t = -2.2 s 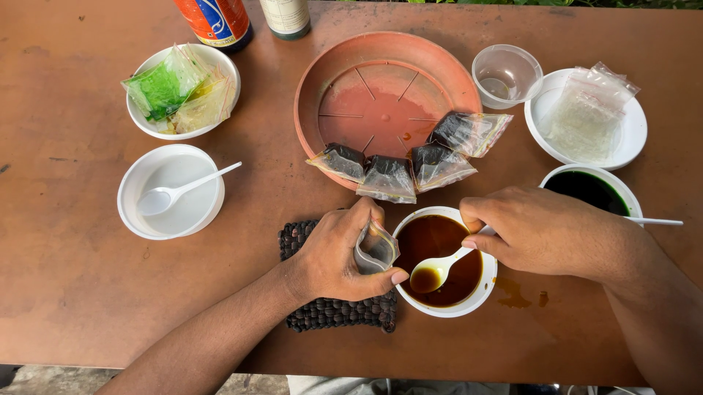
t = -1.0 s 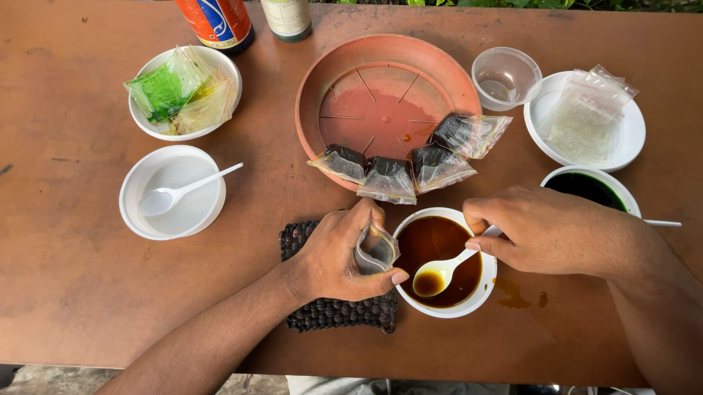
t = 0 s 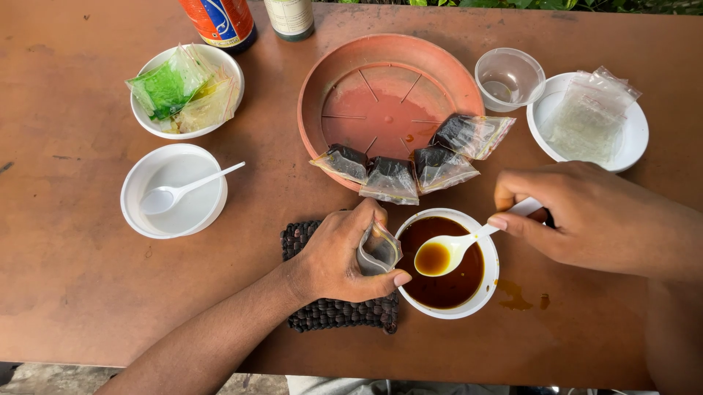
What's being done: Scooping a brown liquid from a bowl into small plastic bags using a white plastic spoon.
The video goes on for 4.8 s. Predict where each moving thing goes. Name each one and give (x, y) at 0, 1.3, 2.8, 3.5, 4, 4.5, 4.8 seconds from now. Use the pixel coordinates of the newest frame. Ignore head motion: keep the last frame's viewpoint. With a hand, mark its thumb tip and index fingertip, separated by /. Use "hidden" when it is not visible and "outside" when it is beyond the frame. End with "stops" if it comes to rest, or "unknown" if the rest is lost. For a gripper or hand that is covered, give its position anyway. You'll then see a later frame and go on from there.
stained white plastic spoon: (470, 238) (444, 224) (465, 231) (448, 259) (453, 265) (478, 232) (482, 218)
small open clear plastic bag: (379, 250) (379, 256) (379, 251) (396, 248) stops
left hand: (407, 278)/(378, 232) (407, 276)/(384, 229) (408, 277)/(378, 232) (427, 278)/(394, 229) (426, 278)/(398, 236) (421, 283)/(393, 238) (420, 277)/(393, 233)
right hand: (500, 222)/(522, 224) (477, 211)/(504, 211) (493, 216)/(526, 220) (466, 240)/(489, 238) (470, 246)/(490, 247) (509, 216)/(534, 218) (523, 205)/(533, 201)

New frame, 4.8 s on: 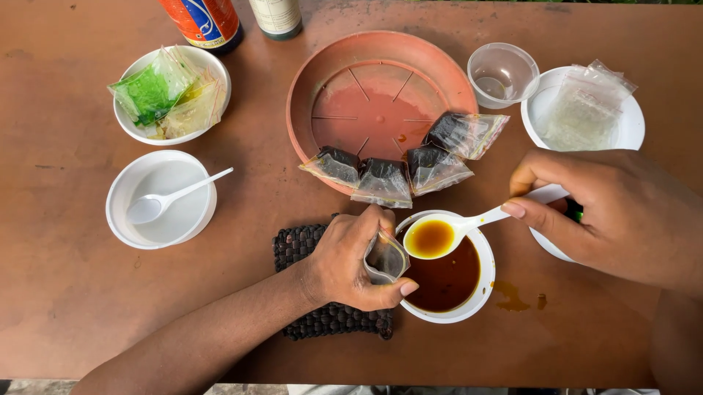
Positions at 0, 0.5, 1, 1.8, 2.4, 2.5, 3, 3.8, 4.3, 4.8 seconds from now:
stained white plastic spoon: (476, 222) (446, 232) (446, 237) (462, 235) (455, 240) (452, 242) (441, 258) (456, 271) (474, 247) (474, 221)
right hand: (516, 208)/(526, 203) (482, 225)/(510, 213) (484, 230)/(512, 219) (488, 230)/(517, 228) (477, 233)/(504, 230) (473, 235)/(497, 233) (466, 249)/(479, 249) (477, 261)/(495, 256) (501, 241)/(528, 235) (508, 219)/(514, 204)

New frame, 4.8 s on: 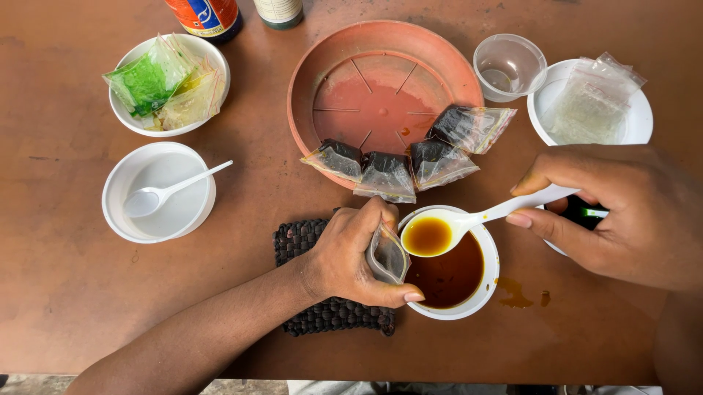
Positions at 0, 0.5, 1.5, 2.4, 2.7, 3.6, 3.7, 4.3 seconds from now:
stained white plastic spoon: (480, 217) (452, 220) (438, 232) (470, 227) (455, 228) (449, 265) (454, 269) (476, 245)
right hand: (515, 215)/(522, 200) (487, 220)/(506, 208) (479, 224)/(524, 231) (505, 217)/(535, 221) (487, 219)/(511, 220) (474, 251)/(499, 253) (478, 253)/(504, 253) (502, 233)/(537, 232)

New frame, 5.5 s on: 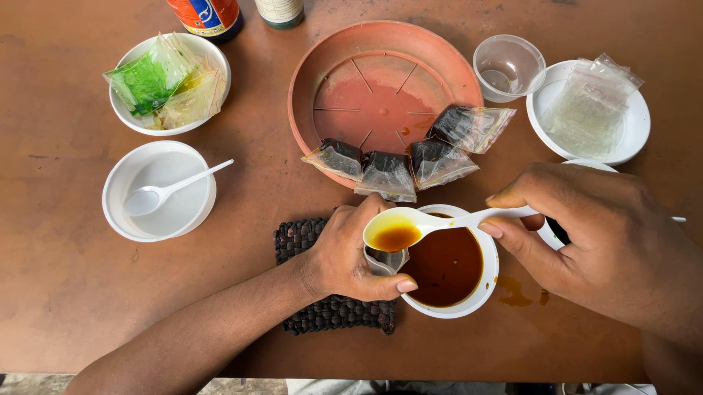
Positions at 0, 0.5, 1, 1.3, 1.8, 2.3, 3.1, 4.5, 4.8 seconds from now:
stained white plastic spoon: (448, 223) (441, 232) (456, 225) (481, 211) (465, 230) (442, 245) (461, 271) (461, 223) (450, 231)
right hand: (491, 222)/(505, 211) (484, 226)/(517, 228) (495, 227)/(514, 218) (521, 211)/(541, 213) (498, 225)/(533, 227) (468, 239)/(494, 239) (488, 254)/(516, 258) (498, 224)/(519, 223) (489, 230)/(510, 228)

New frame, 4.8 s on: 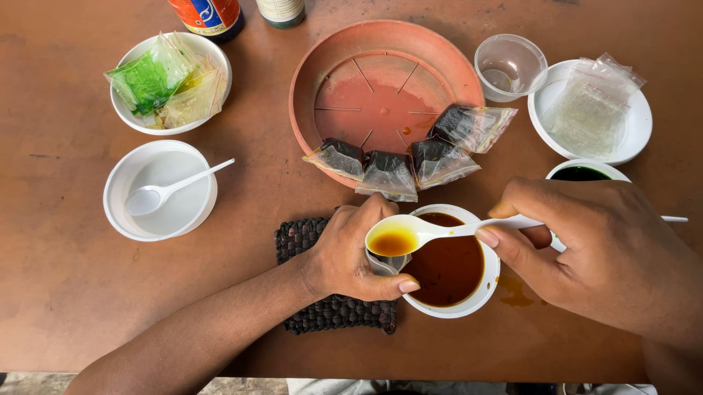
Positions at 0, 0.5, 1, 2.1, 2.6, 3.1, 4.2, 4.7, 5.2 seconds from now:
stained white plastic spoon: (450, 232) (440, 239) (464, 222) (461, 233) (446, 261) (462, 270) (487, 215) (456, 217) (448, 225)
right hand: (489, 230)/(511, 228) (486, 236)/(515, 236) (503, 221)/(525, 221) (493, 224)/(524, 225) (463, 247)/(494, 247) (476, 253)/(517, 253) (516, 203)/(541, 209) (491, 207)/(515, 211) (482, 213)/(523, 218)

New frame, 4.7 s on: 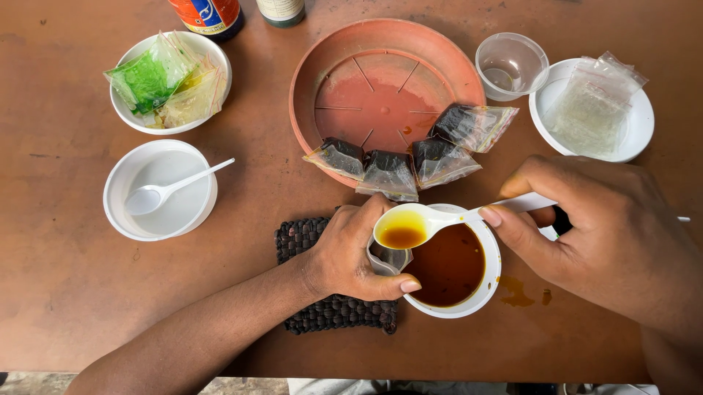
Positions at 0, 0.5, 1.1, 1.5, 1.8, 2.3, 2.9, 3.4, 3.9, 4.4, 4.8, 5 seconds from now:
stained white plastic spoon: (458, 217) (450, 225) (447, 229) (474, 211) (499, 219) (472, 234) (446, 244) (444, 260) (468, 262) (491, 217) (462, 215) (456, 216)
right hand: (493, 207)/(517, 211) (484, 213)/(525, 218) (485, 215)/(528, 225) (510, 198)/(536, 204) (530, 208)/(556, 210) (495, 223)/(540, 224) (465, 230)/(497, 229) (458, 246)/(494, 246) (485, 246)/(531, 240) (516, 207)/(545, 206) (493, 209)/(516, 209) (487, 209)/(510, 210)

